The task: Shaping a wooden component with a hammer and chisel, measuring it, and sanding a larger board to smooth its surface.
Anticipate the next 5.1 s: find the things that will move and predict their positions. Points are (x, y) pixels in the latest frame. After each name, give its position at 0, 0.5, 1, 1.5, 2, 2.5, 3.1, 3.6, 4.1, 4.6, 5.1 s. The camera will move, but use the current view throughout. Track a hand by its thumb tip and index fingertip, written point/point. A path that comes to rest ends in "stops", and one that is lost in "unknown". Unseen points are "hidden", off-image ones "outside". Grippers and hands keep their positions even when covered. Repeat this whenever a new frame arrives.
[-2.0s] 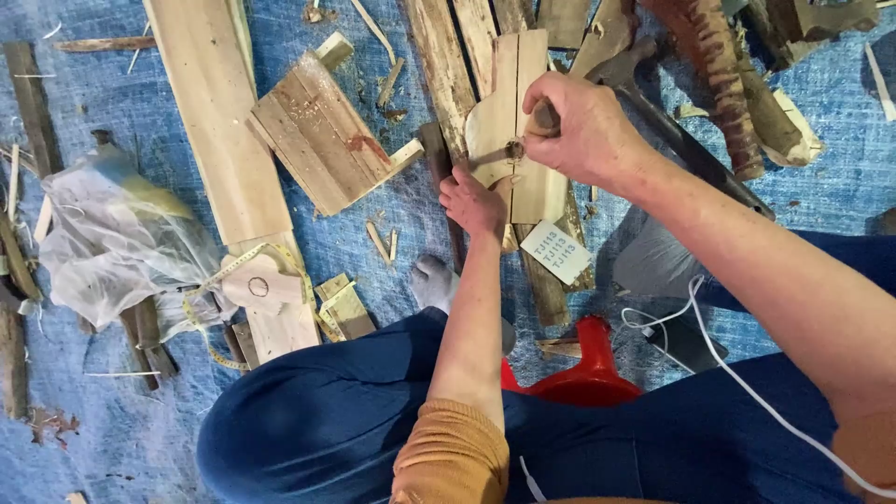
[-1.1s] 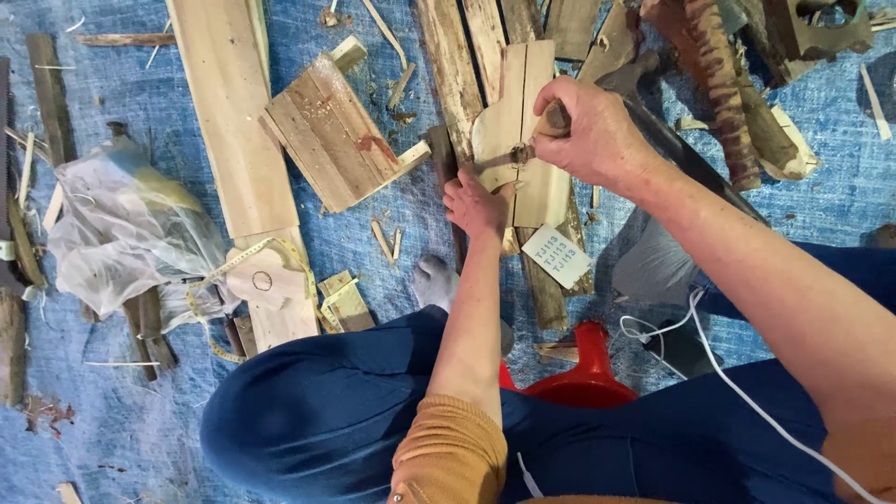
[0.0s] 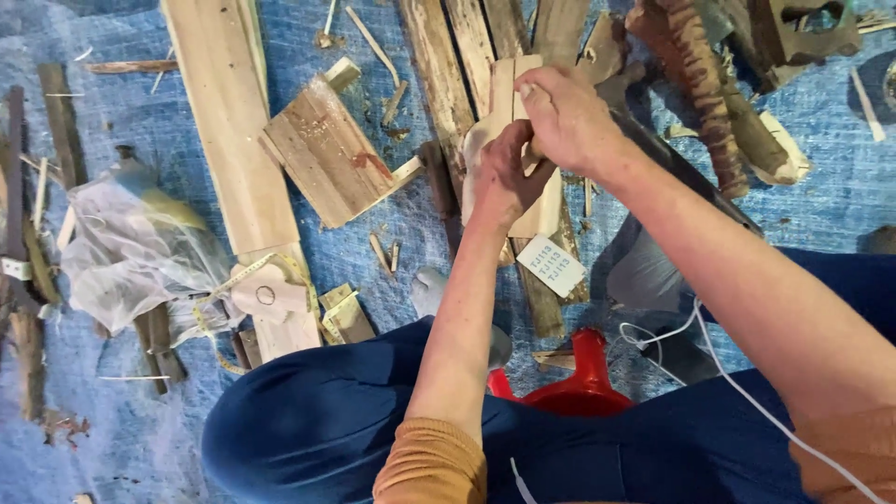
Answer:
black-handled claw hammer: (675, 162) (675, 162) (641, 122) (630, 132) (634, 177) (606, 191) (597, 179) (603, 200) (607, 185) (603, 196) (608, 184)
left hand: (550, 153)/(538, 146) (566, 142)/(562, 132) (574, 127)/(560, 133) (574, 122)/(555, 133) (571, 128)/(564, 94) (566, 128)/(540, 143) (569, 129)/(559, 94) (566, 139)/(556, 141) (563, 136)/(547, 100) (575, 127)/(559, 123) (568, 138)/(556, 108)
right hand: (531, 89)/(519, 83) (538, 61)/(542, 102) (635, 151)/(645, 123) (611, 105)/(619, 93) (616, 180)/(617, 164) (589, 168)/(587, 170) (570, 172)/(587, 182) (572, 171)/(568, 173) (586, 160)/(579, 157) (570, 164)/(569, 147) (579, 168)/(589, 188)

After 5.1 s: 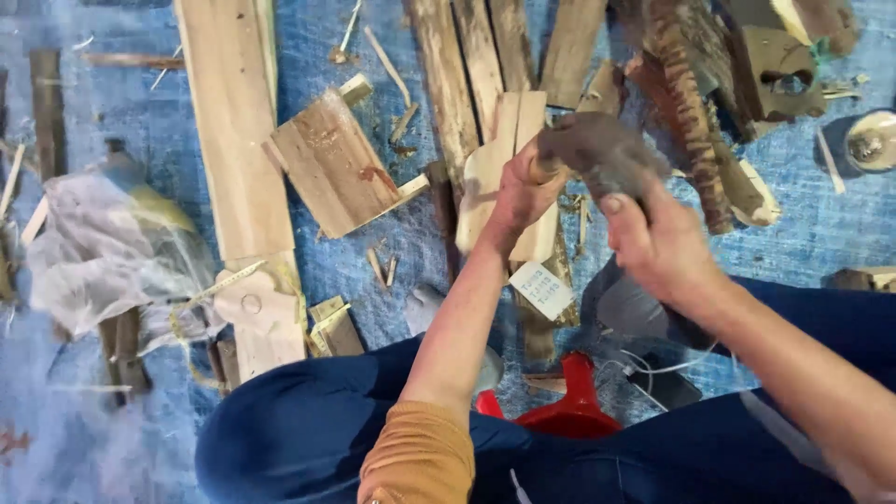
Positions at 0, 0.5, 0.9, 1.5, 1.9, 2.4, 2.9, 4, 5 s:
wood-handled chisel: (540, 168) (547, 179) (531, 181) (534, 182) (534, 174) (519, 181) (523, 168) (527, 176) (674, 123)
black-handled claw hammer: (630, 210) (644, 219) (633, 223) (624, 233) (773, 171) (622, 230) (836, 269) (621, 208) (606, 127)
left hand: (575, 169)/(565, 140) (554, 189)/(553, 177) (573, 172)/(566, 164) (566, 175)/(563, 163) (577, 165)/(560, 165) (566, 177)/(532, 179) (577, 156)/(566, 144) (577, 165)/(575, 142) (556, 168)/(543, 143)
right hand: (601, 194)/(605, 214) (616, 187)/(606, 191) (606, 208)/(601, 180) (595, 210)/(591, 189) (756, 241)/(710, 244) (598, 208)/(595, 227) (852, 190)/(744, 305) (606, 210)/(617, 254) (587, 144)/(610, 132)

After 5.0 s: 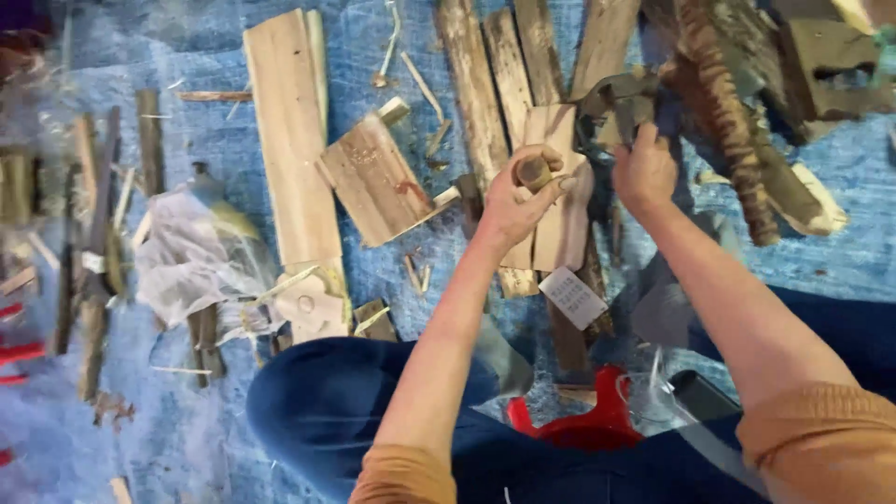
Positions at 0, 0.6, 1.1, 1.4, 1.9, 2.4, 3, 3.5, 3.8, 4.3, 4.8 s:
wood-handled chisel: (532, 175) (425, 364) (559, 323) (596, 253) stops
black-handled claw hammer: (637, 133) (636, 144) (634, 156) stops
small sandpaper piece: (573, 297) (573, 297) (573, 297) (573, 297) (573, 297) (560, 283) (572, 300) (561, 154) (525, 164) (488, 172) (600, 181)
left hand: (568, 180)/(555, 156) (513, 254)/(503, 201) (603, 263)/(605, 242) (563, 265)/(583, 217) (568, 269)/(564, 230) (639, 385)/(656, 373) (695, 419)/(703, 410) (495, 175)/(484, 136) (533, 193)/(519, 160) (488, 183)/(482, 184) (475, 173)/(473, 175)
right hand: (619, 150)/(643, 137) (540, 173)/(532, 158) (590, 195)/(596, 171) (618, 208)/(639, 198) (555, 288)/(559, 282) (567, 300)/(575, 285) (580, 294)/(592, 277) (566, 176)/(578, 174) (515, 190)/(538, 188) (475, 260)/(480, 200) (618, 177)/(623, 181)

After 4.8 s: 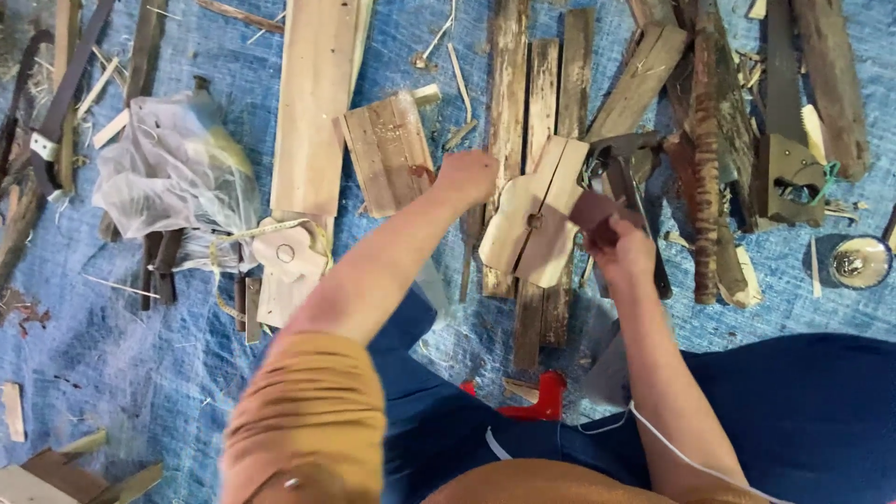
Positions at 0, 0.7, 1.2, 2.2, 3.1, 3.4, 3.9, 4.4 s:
small sandpaper piece: (598, 214) (575, 200) (571, 196) (571, 182) (571, 215) (553, 213) (555, 191) (541, 175)
curved wooden board with center hole: (535, 218) (538, 222) (539, 219) (528, 189) (513, 201) (508, 198) stops
left hand: (496, 176)/(491, 176) (537, 176)/(533, 169) (542, 170)/(536, 167) (531, 145)/(524, 132) (488, 174)/(470, 159) (477, 172)/(465, 163) (484, 176)/(468, 169) (479, 178)/(465, 173)
right hand: (614, 215)/(615, 219) (580, 218)/(583, 218) (575, 217)/(577, 215) (570, 202)/(573, 194) (533, 197)/(533, 165) (502, 225)/(515, 202) (507, 208)/(518, 176) (509, 200)/(516, 172)

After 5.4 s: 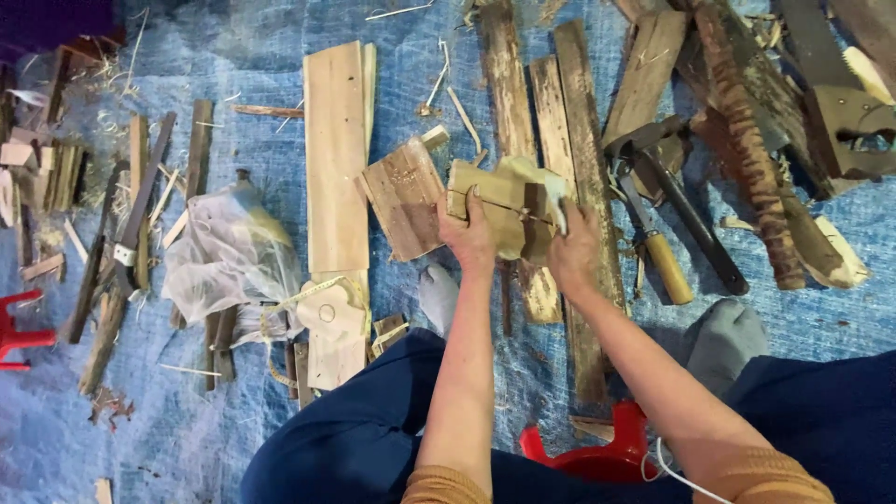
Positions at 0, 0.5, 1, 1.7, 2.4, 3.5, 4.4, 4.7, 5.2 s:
small sandpaper piece: (557, 200) (559, 253) (581, 232) (523, 228) (508, 235) (566, 242) (630, 221) (629, 220) (643, 235)
curved wooden board with center hole: (512, 209) (521, 211) (521, 210) (519, 206) (517, 211) (508, 214) (560, 239) stops
left hand: (473, 191)/(456, 191) (484, 191)/(468, 190) (485, 188)/(470, 189) (490, 189)/(469, 189) (480, 191)/(464, 190) (464, 195)/(452, 195) (544, 171)/(520, 170) (549, 175)/(525, 162) (519, 240)/(507, 224)
right hand: (562, 229)/(559, 201) (558, 278)/(562, 249) (581, 265)/(580, 221) (518, 229)/(534, 219) (515, 278)/(500, 233) (557, 253)/(554, 232) (620, 237)/(621, 242) (617, 237)/(619, 239) (633, 250)/(634, 246)

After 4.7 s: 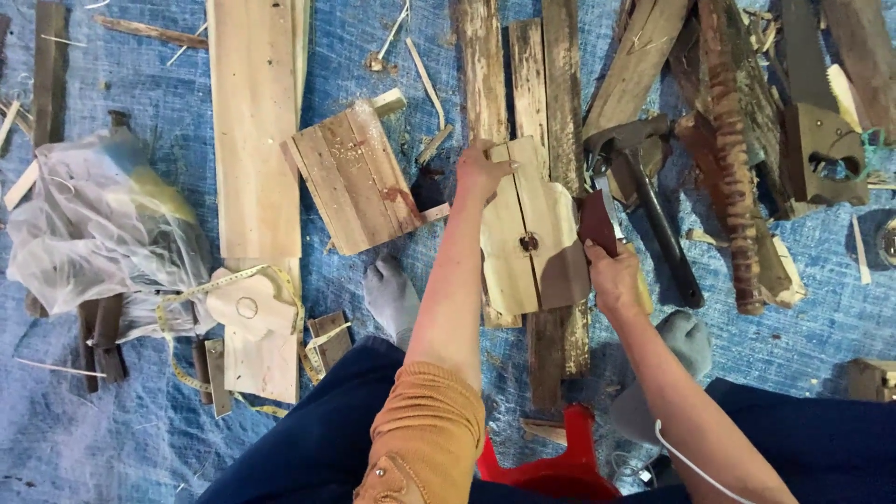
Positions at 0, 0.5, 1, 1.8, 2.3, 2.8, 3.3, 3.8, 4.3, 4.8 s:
small sandpaper piece: (598, 223) (609, 239) (594, 249) (580, 248) (579, 200) (502, 226) (526, 172) (525, 155) (522, 172) (532, 166)
left hand: (519, 164)/(492, 143) (480, 235)/(467, 216) (531, 252)/(520, 233) (547, 303)/(538, 273) (536, 296)/(511, 272) (545, 294)/(516, 272) (544, 302)/(534, 275) (555, 301)/(544, 278) (549, 294)/(530, 276) (552, 303)/(536, 280)
right hand: (584, 240)/(585, 241) (597, 254)/(597, 248) (586, 263)/(592, 256) (582, 267)/(589, 249) (582, 214)/(578, 186) (513, 245)/(491, 240) (524, 198)/(516, 179) (530, 188)/(519, 170) (527, 202)/(514, 193) (524, 187)/(515, 178)

